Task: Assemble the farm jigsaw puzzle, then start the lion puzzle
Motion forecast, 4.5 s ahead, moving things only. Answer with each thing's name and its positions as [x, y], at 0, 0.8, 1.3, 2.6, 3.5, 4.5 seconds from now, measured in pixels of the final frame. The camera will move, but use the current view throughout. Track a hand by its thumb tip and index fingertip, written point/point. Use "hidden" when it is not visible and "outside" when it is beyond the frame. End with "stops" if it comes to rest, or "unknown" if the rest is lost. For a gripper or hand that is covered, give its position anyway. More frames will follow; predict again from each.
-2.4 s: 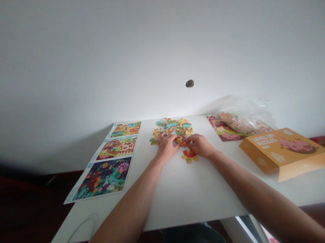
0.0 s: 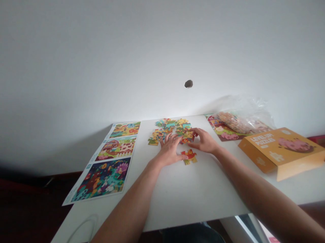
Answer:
red lion face puzzle piece: [189, 157] [188, 160] [184, 162] [180, 158] stops
yellow and orange puzzle piece with lion tail: [187, 138] [192, 140] [192, 141] [193, 148] [190, 153] [191, 155]
left hand: [188, 158]/[184, 138] [185, 161]/[194, 158] [187, 156]/[177, 158] [182, 152]/[178, 151] [181, 151]/[178, 151] [182, 151]/[184, 152]
right hand: [189, 144]/[188, 132] [194, 145]/[193, 135] [194, 147]/[191, 137] [193, 159]/[188, 147] [188, 162]/[187, 150] [191, 153]/[189, 149]

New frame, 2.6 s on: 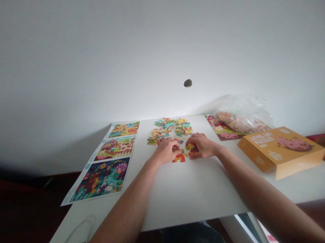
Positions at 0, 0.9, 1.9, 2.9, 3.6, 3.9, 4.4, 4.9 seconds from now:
yellow and orange puzzle piece with lion tail: [192, 148] [189, 152] [190, 154] [191, 155] [191, 159] stops
green and yellow corner puzzle piece: [152, 141] [152, 141] [152, 141] [152, 141] hidden hidden hidden [169, 136]
left hand: [181, 152]/[177, 151] [180, 151]/[177, 151] [180, 150]/[183, 151] [185, 158]/[183, 151] [163, 139]/[161, 131] [164, 138]/[162, 133] [157, 139]/[160, 133] [171, 138]/[171, 130]
right hand: [192, 158]/[187, 146] [187, 162]/[186, 149] [190, 152]/[188, 148] [191, 148]/[189, 147] [191, 151]/[187, 149] [186, 154]/[179, 144] [189, 142]/[188, 139] [187, 147]/[183, 138]

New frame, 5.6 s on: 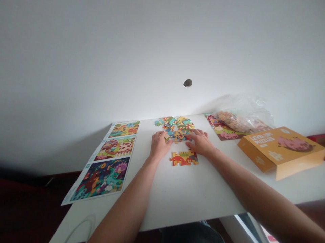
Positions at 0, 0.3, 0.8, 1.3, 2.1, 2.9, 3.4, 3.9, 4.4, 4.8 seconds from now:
red lion face puzzle piece: [178, 159] [178, 159] [178, 159] [178, 159] [178, 159] [176, 158] [173, 151] stops
yellow and orange puzzle piece with lion tail: [191, 158] [191, 158] [191, 158] [191, 158] [191, 158] [187, 156] [184, 149] [187, 149] stops
lion body puzzle piece with yellow grass: hidden hidden hidden [167, 133] [166, 136] [167, 140] [163, 132] [181, 142] [183, 139] [181, 142]
left hand: [171, 140]/[168, 132] [169, 139]/[167, 132] [169, 138]/[172, 131] [164, 138]/[165, 130] [164, 138]/[162, 135] [171, 141]/[166, 137] [167, 136]/[165, 126] [176, 139]/[178, 140] [174, 145]/[176, 143] [177, 139]/[178, 134]
right hand: [187, 143]/[185, 136] [189, 140]/[187, 133] [181, 150]/[176, 139] [178, 151]/[175, 143] [181, 145]/[178, 140] [184, 163]/[178, 152] [180, 152]/[177, 142] [184, 136]/[185, 141] [188, 133]/[189, 137] [185, 137]/[185, 138]

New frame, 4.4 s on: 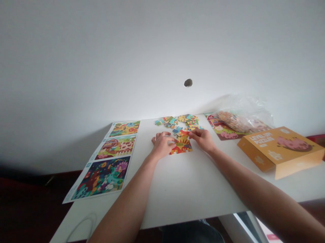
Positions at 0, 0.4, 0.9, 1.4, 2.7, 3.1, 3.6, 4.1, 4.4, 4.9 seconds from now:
lion body puzzle piece with yellow grass: [183, 139] [182, 142] [182, 142] [182, 143] [177, 163] stops
left hand: [175, 144]/[177, 143] [177, 138]/[178, 133] [178, 139]/[178, 134] [177, 139]/[178, 135] [174, 143]/[177, 142] [175, 145]/[177, 143] [175, 150]/[177, 143] stops
right hand: [189, 133]/[189, 136] [186, 137]/[186, 137] [186, 138]/[185, 135] [188, 141]/[187, 135] [182, 160]/[182, 156] [181, 161]/[179, 155] [182, 160]/[181, 156] [182, 159]/[183, 156] [183, 159]/[184, 156] [180, 163]/[175, 156]

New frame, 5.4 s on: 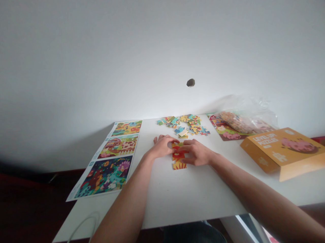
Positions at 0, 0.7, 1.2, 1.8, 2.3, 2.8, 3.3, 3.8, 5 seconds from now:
lion body puzzle piece with yellow grass: [179, 164] [178, 166] [178, 166] [178, 166] [176, 170] stops
left hand: [177, 150]/[179, 143] [178, 154]/[180, 144] [178, 155]/[179, 145] [182, 152]/[187, 148] [178, 142]/[182, 135] [175, 140]/[173, 136] [175, 141]/[178, 133] [169, 138]/[172, 134] [168, 138]/[168, 131]
right hand: [182, 162]/[177, 154] [190, 149]/[184, 149] [193, 147]/[186, 148] [197, 134]/[197, 125] [195, 136]/[191, 130] [192, 138]/[190, 135] [194, 136]/[191, 132] [180, 127]/[179, 120] [170, 132]/[169, 127]

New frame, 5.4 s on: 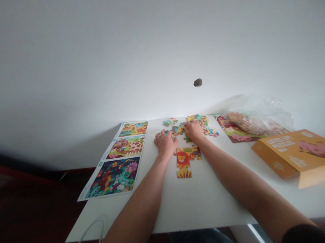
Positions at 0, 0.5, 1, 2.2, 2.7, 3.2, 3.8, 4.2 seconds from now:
red lion face puzzle piece: [183, 158] [183, 158] [183, 158] [183, 158] [181, 163] [182, 166] [183, 166] [185, 168]
yellow and orange puzzle piece with lion tail: [195, 153] [195, 153] [195, 153] [195, 153] [195, 159] [198, 167] stops
lion body puzzle piece with yellow grass: [184, 173] [184, 173] [184, 173] [184, 173] [182, 179] [177, 181] [177, 178] [182, 184]
left hand: [174, 138]/[172, 132] [174, 138]/[173, 130] [170, 135]/[167, 131] [184, 142]/[184, 139] [188, 151]/[193, 144] [193, 157]/[194, 143] [190, 159]/[190, 156] [190, 160]/[186, 157]
right hand: [185, 127]/[184, 126] [177, 136]/[174, 130] [179, 133]/[179, 126] [202, 133]/[201, 128] [200, 137]/[198, 131] [199, 132]/[199, 127] [197, 139]/[197, 133] [195, 159]/[188, 135]

